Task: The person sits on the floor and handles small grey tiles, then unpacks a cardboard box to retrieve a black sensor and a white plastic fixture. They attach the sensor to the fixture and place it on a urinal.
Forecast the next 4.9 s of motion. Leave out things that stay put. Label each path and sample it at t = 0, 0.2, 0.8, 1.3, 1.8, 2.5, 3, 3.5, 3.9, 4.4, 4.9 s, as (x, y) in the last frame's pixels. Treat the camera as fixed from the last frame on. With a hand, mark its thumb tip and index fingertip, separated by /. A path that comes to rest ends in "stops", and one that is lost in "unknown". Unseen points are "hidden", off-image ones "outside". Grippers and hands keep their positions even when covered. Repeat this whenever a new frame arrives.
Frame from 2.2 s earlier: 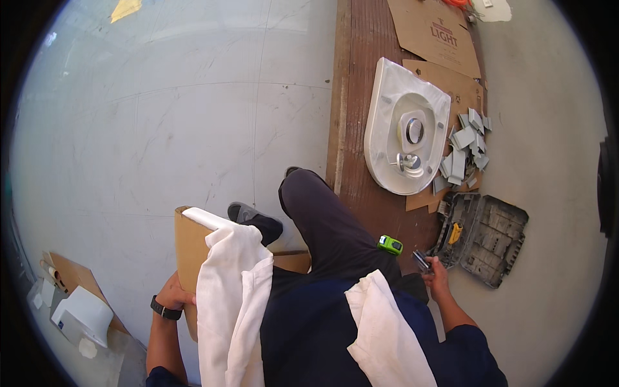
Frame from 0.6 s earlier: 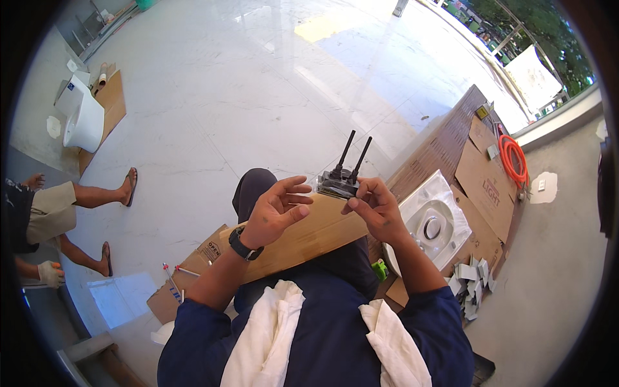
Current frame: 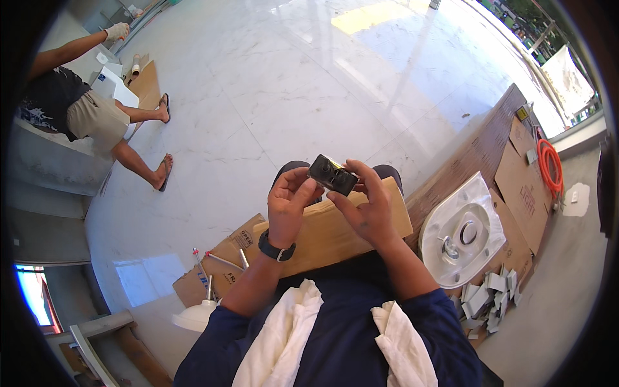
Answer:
chrome and black flush button with two rods: (333, 175) (333, 174) (340, 171) (352, 165) (343, 171) (356, 170) (373, 179) (416, 183) (446, 236) (474, 313) (469, 271)
black plastic bracket with two holes: (362, 177) (357, 175) (341, 171) (352, 164) (344, 170) (356, 169) (373, 179) (413, 209) (446, 236) (474, 312) (469, 271)
clear plastic wrapper: (329, 172) (331, 167) (328, 164) (333, 168) (329, 173) (339, 172) (352, 182) (345, 180) (408, 238) (457, 311) hidden
left hand: (313, 182)/(305, 172) (312, 175)/(313, 171) (316, 171)/(312, 174) (327, 168)/(324, 159) (314, 164)/(316, 165) (322, 167)/(330, 170) (335, 181)/(343, 181) (323, 172)/(331, 176) (406, 216)/(406, 220) (437, 299)/(444, 286) (432, 261)/(422, 253)
right hand: (333, 195)/(347, 169) (334, 193)/(348, 166) (341, 183)/(351, 167) (351, 177)/(364, 161) (342, 189)/(354, 169) (369, 173)/(360, 166) (359, 189)/(370, 164) (446, 190)/(409, 164) (455, 260)/(435, 210) (474, 313)/(474, 305) (465, 282)/(470, 255)

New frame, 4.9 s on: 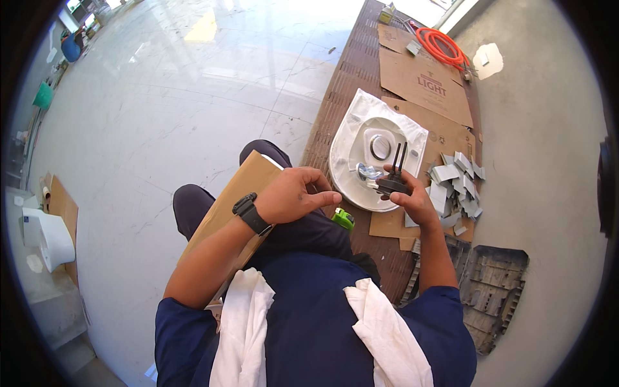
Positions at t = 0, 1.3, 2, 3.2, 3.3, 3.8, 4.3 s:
chrome and black flush button with two rods: (393, 183) (217, 189) (220, 198) stops
black plastic bracket with two holes: (393, 183) (217, 190) (222, 197) hidden hidden hidden hidden
left hand: (333, 199)/(321, 197) (226, 201)/(210, 180) (233, 214)/(210, 177) (220, 184)/(220, 175) (220, 183)/(220, 173) (220, 184)/(219, 174) (227, 186)/(221, 173)
right hand: (392, 196)/(386, 168) (240, 184)/(235, 169) (231, 194)/(242, 194) (237, 217)/(231, 184) (236, 227)/(230, 192) (236, 220)/(232, 190) (237, 208)/(237, 182)

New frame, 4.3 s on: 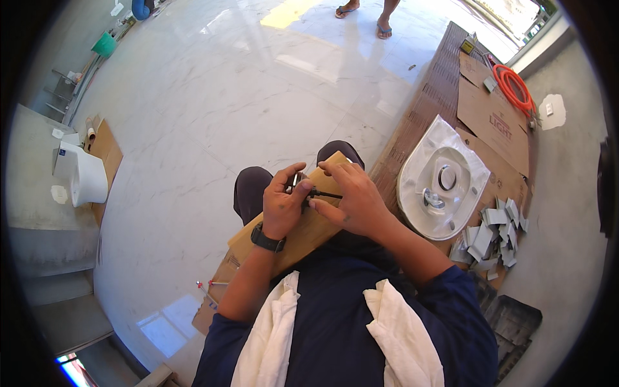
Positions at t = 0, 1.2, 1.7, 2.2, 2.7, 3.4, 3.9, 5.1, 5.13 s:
chrome and black flush button with two rods: (302, 191) (299, 195) (284, 200) (286, 196) (282, 191) (283, 193) (389, 194) (420, 176) (421, 174)
black plastic bracket with two holes: hidden hidden (288, 199) (292, 197) (287, 194) (289, 196) hidden (456, 225) (456, 223)
left hand: (310, 181)/(303, 165) (306, 184)/(300, 168) (285, 180)/(284, 170) (282, 169)/(292, 167) (277, 160)/(292, 165) (276, 162)/(291, 164) (416, 188)/(393, 177) (430, 164)/(407, 164) (430, 164)/(404, 162)
right hand: (317, 204)/(322, 179) (324, 217)/(322, 190) (398, 188)/(391, 188) (350, 244)/(350, 242) (326, 252)/(326, 246) (343, 260)/(343, 252) (431, 206)/(437, 194) (442, 232)/(467, 211) (443, 232)/(466, 212)

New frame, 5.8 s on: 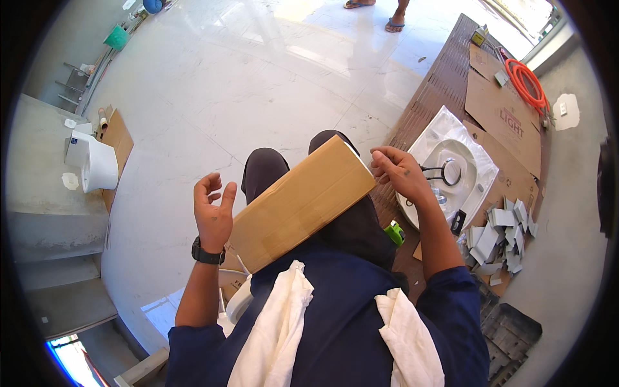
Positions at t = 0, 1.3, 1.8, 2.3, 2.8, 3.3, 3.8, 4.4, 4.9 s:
brown cardboard sleeve: (300, 203) (303, 166) (356, 108) (173, 16) (485, 138) (512, 155) stops
white toilet tank lid: (360, 160) hidden hidden (381, 216) (426, 249) (414, 194) (365, 185) (301, 200) (302, 195)
left hand: (235, 188)/(224, 180) (251, 198)/(243, 180) (443, 137)/(412, 70) (63, 92)/(71, 84) (449, 90)/(439, 89) (345, 108)/(373, 135) (333, 199)/(330, 144) (253, 218)/(258, 203) (257, 211)/(257, 199)
right hand: (378, 152)/(372, 157) (401, 159)/(368, 148) (443, 193)/(406, 161) (450, 244)/(421, 218) (468, 296)/(447, 263) (472, 227)/(446, 212) (264, 159)/(328, 123) (437, 176)/(442, 164) (417, 187)/(422, 141)

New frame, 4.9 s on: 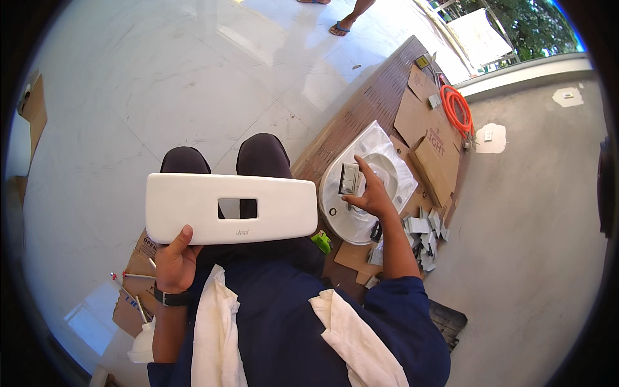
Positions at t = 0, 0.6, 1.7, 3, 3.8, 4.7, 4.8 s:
chrome and black flush button with two rods: (349, 179) (264, 190) (230, 204) (224, 190) (240, 184) (251, 190) (250, 190)
white toilet tank lid: (232, 208) (231, 202) (236, 206) (229, 191) (235, 189) stops
black plastic bracket with two holes: (376, 231) hidden (371, 218) (326, 200) (268, 168) (245, 191) (245, 190)
left hand: (183, 226)/(179, 209) (168, 207)/(172, 201) (224, 235)/(249, 207) (211, 206)/(233, 181) (225, 204)/(244, 175) (232, 210)/(246, 175) (231, 211)/(246, 176)
right hand: (345, 200)/(356, 156) (289, 223)/(239, 154) (369, 217)/(371, 212) (343, 210)/(337, 187) (285, 169)/(268, 154) (264, 207)/(253, 165) (259, 216)/(250, 174)

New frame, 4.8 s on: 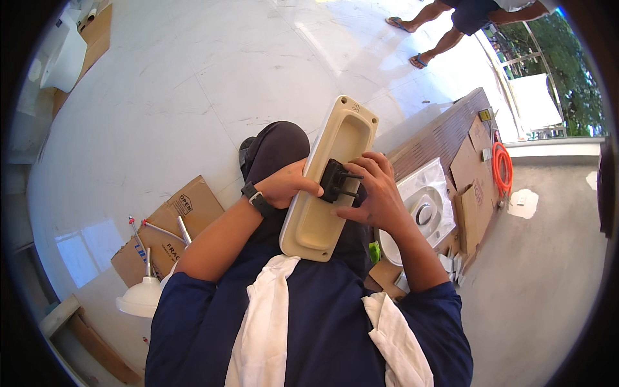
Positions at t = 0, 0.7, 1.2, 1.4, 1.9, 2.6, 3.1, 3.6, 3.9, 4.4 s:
small black ring nut: (386, 225) (384, 224) (383, 224) (384, 224) (355, 194) (335, 188) stops
right hand: (341, 207)/(348, 167) (374, 200)/(387, 177) (382, 229)/(382, 225) (383, 227)/(384, 224) (362, 203)/(362, 184) (337, 196)/(344, 182) (334, 196)/(338, 179) (335, 196)/(338, 180) (336, 196)/(338, 179) (327, 201)/(344, 192)

